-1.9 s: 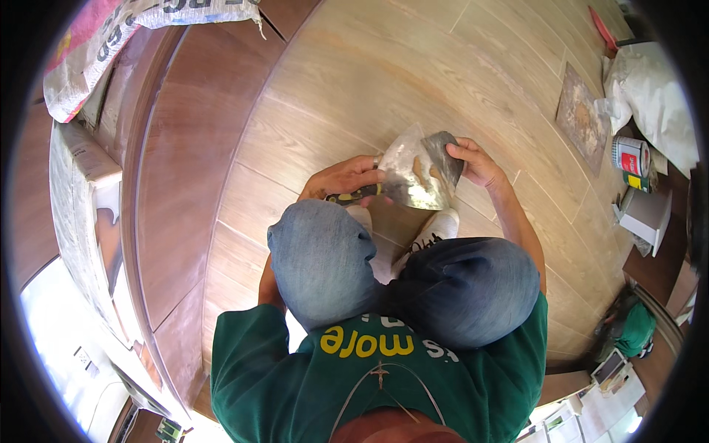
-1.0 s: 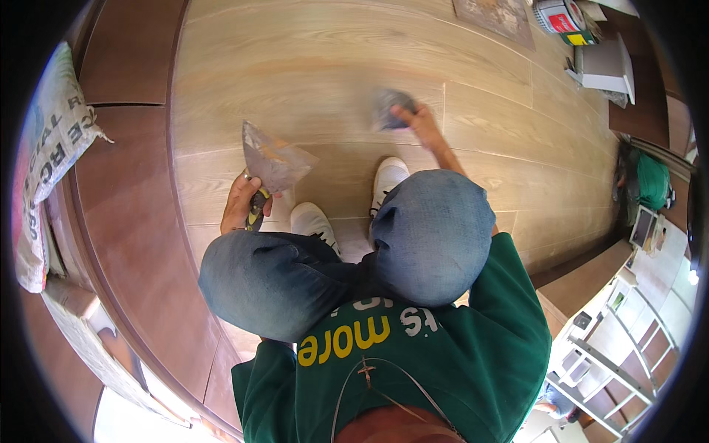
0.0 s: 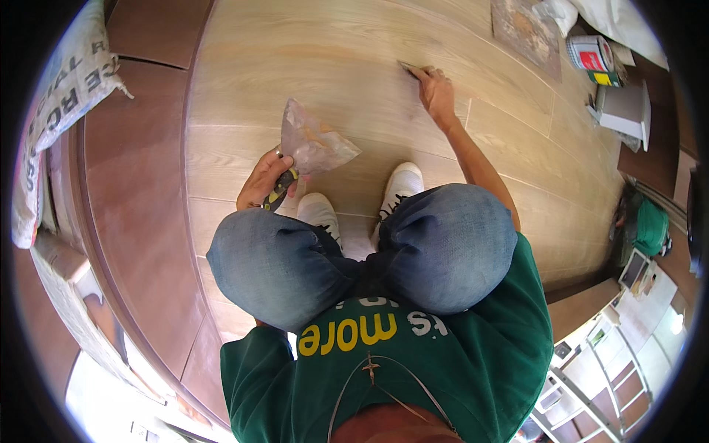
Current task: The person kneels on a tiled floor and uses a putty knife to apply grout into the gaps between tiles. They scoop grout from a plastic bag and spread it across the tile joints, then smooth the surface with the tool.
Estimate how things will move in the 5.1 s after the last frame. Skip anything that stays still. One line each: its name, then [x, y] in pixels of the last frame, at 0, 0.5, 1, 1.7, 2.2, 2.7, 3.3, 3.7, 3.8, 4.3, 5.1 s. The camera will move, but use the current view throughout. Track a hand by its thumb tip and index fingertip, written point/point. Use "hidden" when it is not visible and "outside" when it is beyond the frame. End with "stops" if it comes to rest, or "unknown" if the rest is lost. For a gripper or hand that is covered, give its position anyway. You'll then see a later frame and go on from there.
putty knife with black and yellow handle: [305, 150] [303, 145] [311, 155] [295, 84] [321, 85] [273, 152] [308, 126] [416, 126] [435, 133] [451, 153] [427, 134]
small dark handleless scraper blade: [411, 70] [389, 66] [374, 125] [364, 65] [355, 68] [283, 119] [441, 68] [561, 183] [557, 191] [502, 170] [489, 174]
left hand: [289, 157]/[303, 153] [285, 155]/[297, 155] [292, 167]/[300, 166] [288, 99]/[291, 93] [311, 112]/[306, 99] [254, 150]/[271, 146] [297, 126]/[319, 124] [398, 116]/[392, 122] [430, 129]/[425, 131] [454, 150]/[448, 150] [427, 130]/[424, 132]
right hand: [422, 81]/[412, 71] [400, 77]/[388, 67] [384, 110]/[376, 98] [373, 66]/[366, 61] [348, 66]/[339, 65] [342, 119]/[309, 123] [477, 94]/[465, 75] [568, 167]/[574, 153] [551, 194]/[565, 176] [509, 188]/[499, 172] [495, 182]/[490, 171]

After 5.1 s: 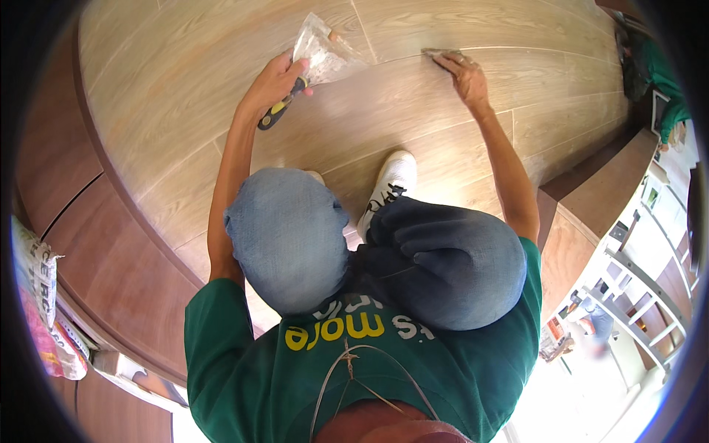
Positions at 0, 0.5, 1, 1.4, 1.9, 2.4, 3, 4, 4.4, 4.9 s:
putty knife with black and yellow handle: [315, 62] [302, 76] [301, 88] [297, 93] [295, 94] [291, 99] [293, 102] [322, 104] [314, 92] [283, 105]
small dark handleless scraper blade: [436, 56] [449, 57] [439, 58] [431, 54] [418, 58] [423, 67] [415, 59] [363, 72] [389, 101] [400, 67]
left hand: [307, 59]/[313, 61] [299, 75]/[305, 71] [292, 90]/[298, 85] [287, 95]/[294, 90] [286, 97]/[295, 92] [283, 103]/[290, 96] [288, 107]/[295, 103] [311, 104]/[314, 108] [302, 91]/[306, 95] [275, 102]/[283, 102]
right hand: [450, 63]/[436, 54] [461, 65]/[448, 54] [454, 67]/[439, 55] [445, 63]/[428, 52] [432, 70]/[414, 59] [440, 71]/[422, 60] [431, 72]/[413, 58] [385, 75]/[354, 71] [406, 97]/[382, 94] [421, 77]/[397, 64]

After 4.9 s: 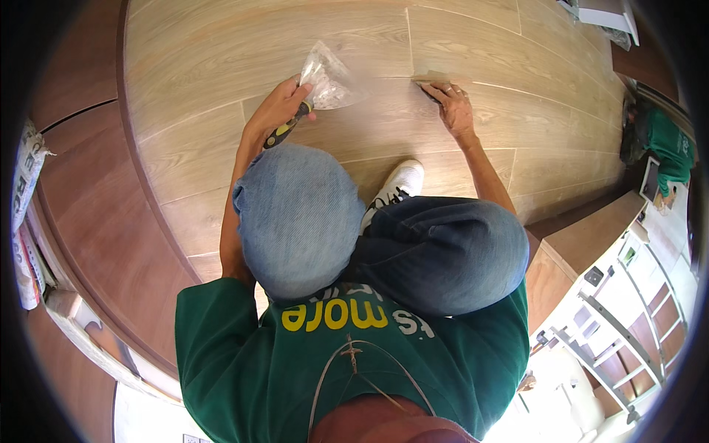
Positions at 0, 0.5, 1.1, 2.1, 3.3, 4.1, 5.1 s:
putty knife with black and yellow handle: [318, 89] [314, 90] [313, 99] [325, 95] [309, 96] [306, 102] [297, 103]
small dark handleless scraper blade: [427, 87] [415, 85] [413, 87] [423, 81] [403, 86] [396, 89] [423, 95]
left hand: [312, 83]/[317, 87] [304, 88]/[309, 92] [303, 101]/[307, 107] [308, 90]/[314, 100] [298, 90]/[305, 101] [293, 96]/[303, 107] [288, 106]/[294, 105]
right hand: [443, 101]/[425, 84] [431, 98]/[414, 81] [421, 106]/[406, 88] [423, 94]/[420, 73] [420, 100]/[402, 84] [416, 99]/[395, 83] [431, 105]/[417, 94]

